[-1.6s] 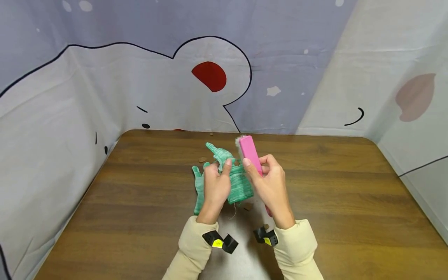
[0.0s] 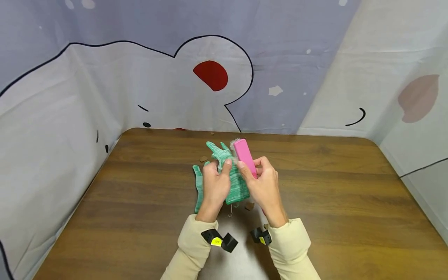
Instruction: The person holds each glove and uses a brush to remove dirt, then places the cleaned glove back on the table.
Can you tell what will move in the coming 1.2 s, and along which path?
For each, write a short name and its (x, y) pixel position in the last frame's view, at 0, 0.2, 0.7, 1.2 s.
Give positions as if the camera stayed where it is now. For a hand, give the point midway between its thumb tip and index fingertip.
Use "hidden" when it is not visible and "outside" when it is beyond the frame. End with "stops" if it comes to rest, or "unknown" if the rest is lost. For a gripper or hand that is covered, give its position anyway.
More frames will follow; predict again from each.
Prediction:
right hand: (243, 164) (249, 164) (252, 162) unknown

